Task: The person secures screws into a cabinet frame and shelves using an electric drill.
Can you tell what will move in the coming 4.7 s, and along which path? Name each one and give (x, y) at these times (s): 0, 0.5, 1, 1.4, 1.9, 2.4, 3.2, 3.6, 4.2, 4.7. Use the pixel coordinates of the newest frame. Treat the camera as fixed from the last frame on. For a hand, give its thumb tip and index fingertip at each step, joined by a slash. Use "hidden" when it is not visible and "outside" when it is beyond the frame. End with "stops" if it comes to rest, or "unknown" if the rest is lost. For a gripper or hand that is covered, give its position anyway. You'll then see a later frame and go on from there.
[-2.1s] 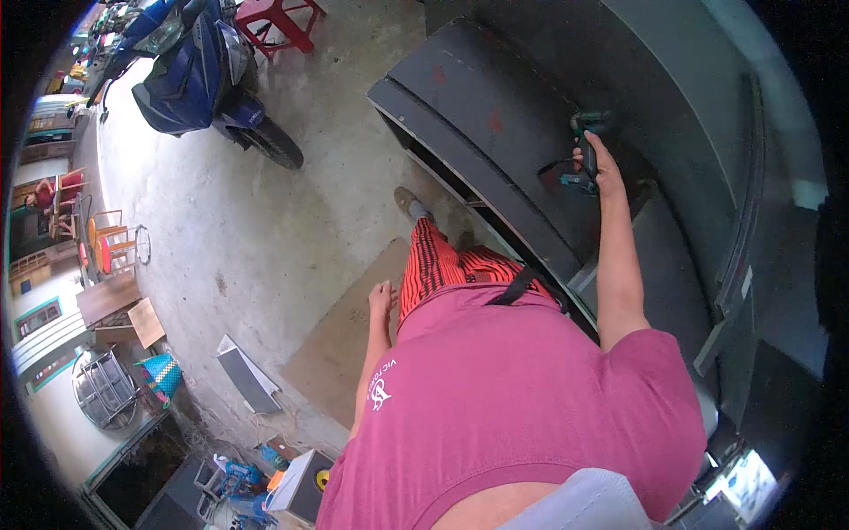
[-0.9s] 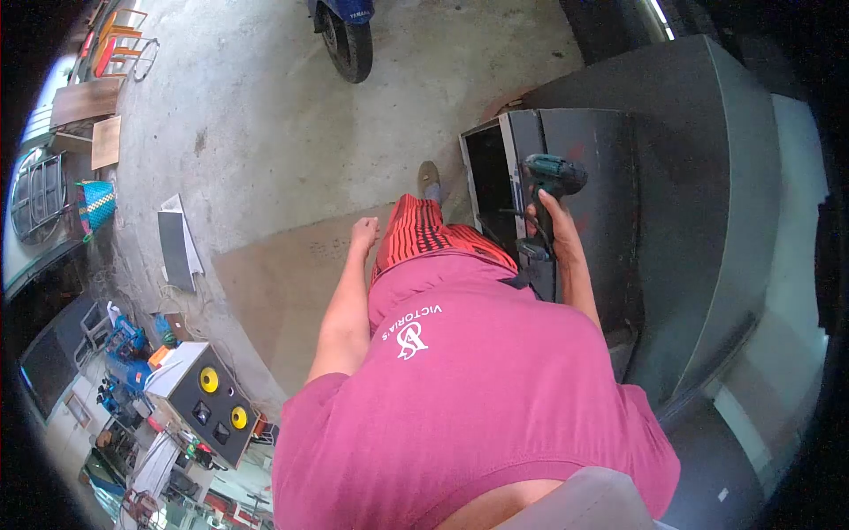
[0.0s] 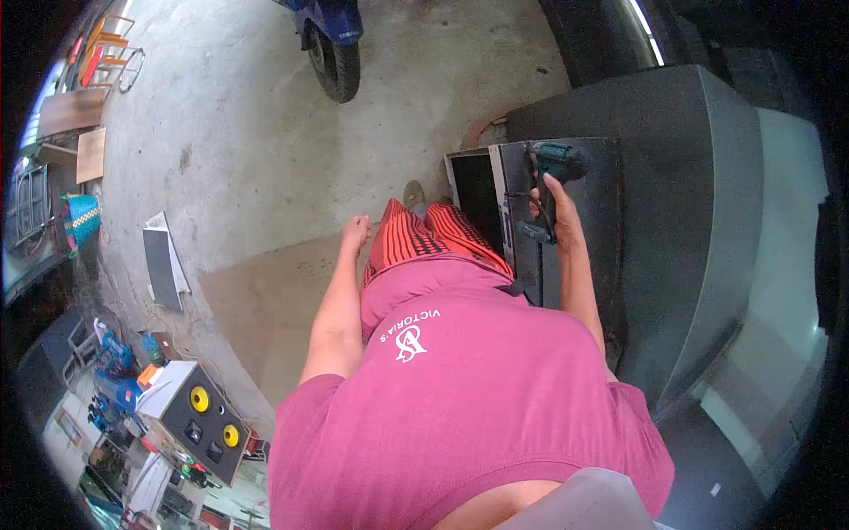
teal and black cordless drill: (550, 175) (548, 169) (615, 161) (612, 162) (611, 163) (586, 169) (453, 167) stops
left hand: (367, 215)/(369, 221) (372, 218)/(373, 222) (369, 224)/(370, 228) (373, 218)/(374, 222) (372, 227)/(372, 232) (353, 229)/(352, 234) (277, 167)/(281, 172) (282, 175)/(286, 181) stops
right hand: (547, 176)/(538, 179) (544, 168)/(535, 172) (611, 154)/(605, 159) (614, 155)/(605, 158) (613, 154)/(605, 157) (573, 169)/(582, 167) (451, 183)/(479, 164) (449, 183)/(477, 164) (450, 183)/(475, 162) (443, 186)/(470, 175)

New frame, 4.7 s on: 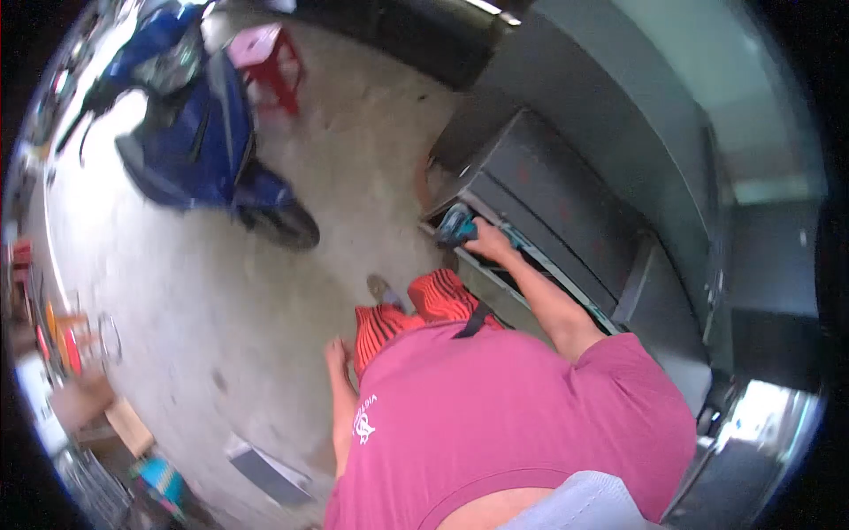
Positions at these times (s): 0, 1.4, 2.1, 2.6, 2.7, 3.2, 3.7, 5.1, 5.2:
teal and black cordless drill: (460, 228) (649, 161) (641, 155) (562, 61) (557, 55) (556, 48) (648, 188) (691, 241) (691, 242)
left hand: (339, 336)/(343, 342) (409, 288)/(405, 289) (437, 266)/(433, 270) (414, 272)/(411, 276) (417, 285)/(414, 289) (417, 284)/(415, 289) (430, 205)/(425, 210) (416, 246)/(409, 245) (423, 239)/(420, 243)
right hand: (468, 245)/(476, 221) (654, 179)/(664, 157) (642, 169)/(654, 146) (570, 78)/(580, 56) (566, 71)/(575, 50) (564, 63)/(571, 44) (649, 186)/(641, 188) (701, 238)/(699, 230) (699, 239)/(696, 232)

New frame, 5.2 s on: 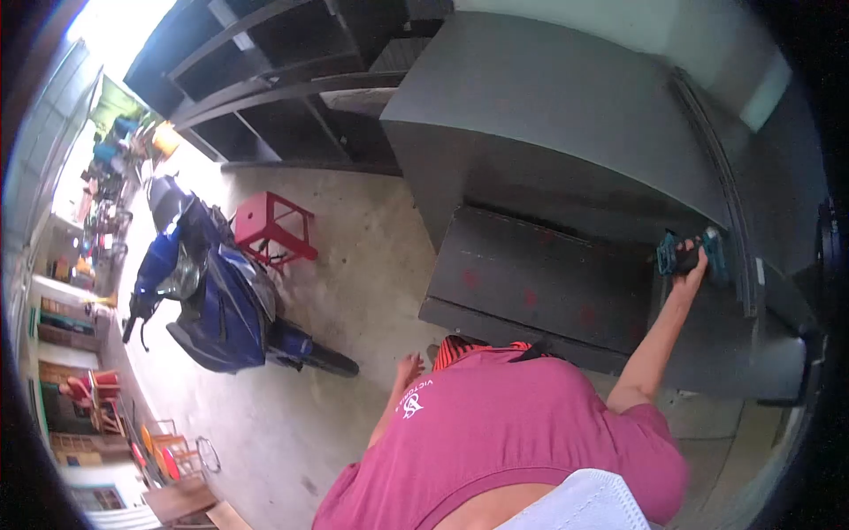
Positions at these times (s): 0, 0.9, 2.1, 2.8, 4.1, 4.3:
teal and black cordless drill: (691, 256) (535, 262) (336, 140) (292, 105) stops
left hand: (416, 359)/(419, 360) (385, 363)/(386, 368) (294, 267)/(296, 274) (284, 201)/(288, 206) (259, 190)/(263, 195) (257, 188)/(261, 193)
right hand: (700, 245)/(696, 237) (530, 269)/(526, 260) (329, 147)/(334, 148) (296, 107)/(295, 94) stops

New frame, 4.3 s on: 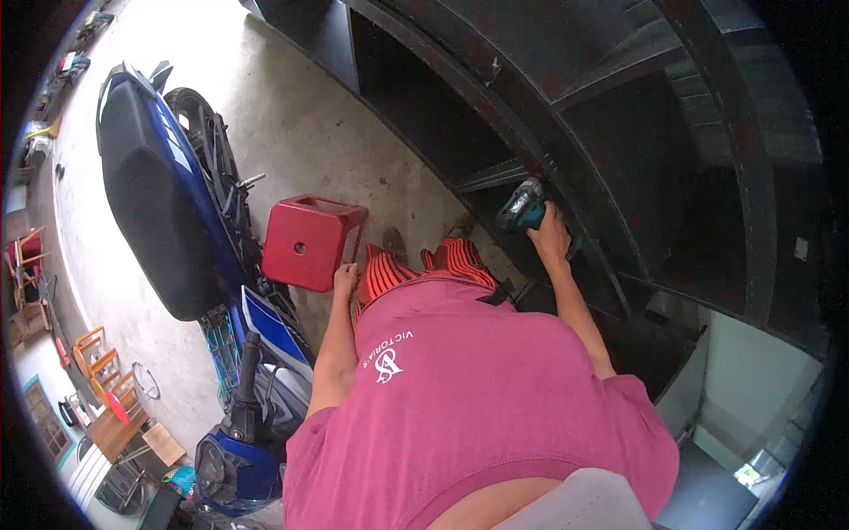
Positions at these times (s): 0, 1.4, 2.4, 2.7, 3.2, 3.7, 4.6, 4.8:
teal and black cordless drill: (528, 209) (553, 269) (466, 210) (425, 150) (390, 63) (374, 52) (321, 9) (320, 8)
left hand: (356, 262)/(356, 265) (359, 245)/(359, 253) (353, 243)/(355, 247) (372, 188)/(374, 195) (411, 72)/(414, 72) (393, 47)/(394, 48) outside/(335, 0) outside
right hand: (532, 229)/(550, 201) (539, 283)/(562, 274) (471, 233)/(487, 196) (436, 165)/(443, 131) (400, 81)/(413, 54) (394, 79)/(403, 46) (326, 25)/(349, 11) (324, 23)/(348, 10)

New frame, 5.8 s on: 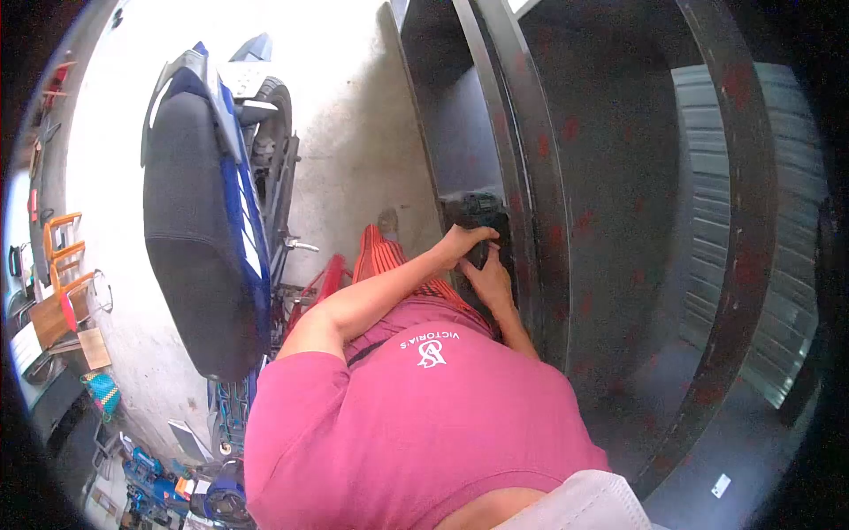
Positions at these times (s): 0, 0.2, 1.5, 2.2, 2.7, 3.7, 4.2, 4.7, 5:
teal and black cordless drill: (479, 223) (463, 195) (475, 31) (474, 27) outside outside outside outside outside
left hand: (493, 232)/(495, 231) (480, 209)/(484, 205) (492, 24)/(499, 29) (486, 21)/(494, 26) outside outside outside outside outside
right hand: (461, 260)/(493, 243) (452, 240)/(480, 216) (466, 74)/(491, 58) (456, 72)/(473, 60) (430, 11)/(446, 8) outside outside outside outside

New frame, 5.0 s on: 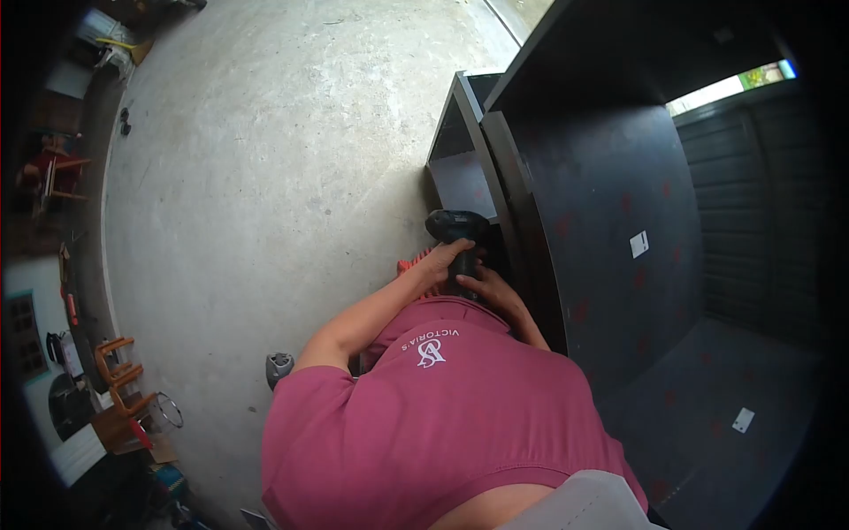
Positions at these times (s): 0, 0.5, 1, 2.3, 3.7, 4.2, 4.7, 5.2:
teal and black cordless drill: (459, 238) (434, 161) (416, 79) (415, 86) (568, 399) (580, 522) (598, 521) (603, 526)
left hand: (472, 244)/(477, 241) (445, 168)/(455, 173) (427, 81)/(438, 88) (419, 96)/(429, 103) (541, 387)/(594, 397) (561, 350)/(593, 346) stops
right hand: (461, 278)/(459, 272) (426, 201)/(431, 199) (410, 102)/(422, 110) (396, 118)/(410, 128) (564, 388)/(586, 410) (590, 503)/(602, 508) (602, 507)/(618, 504) (602, 517)/(619, 508)

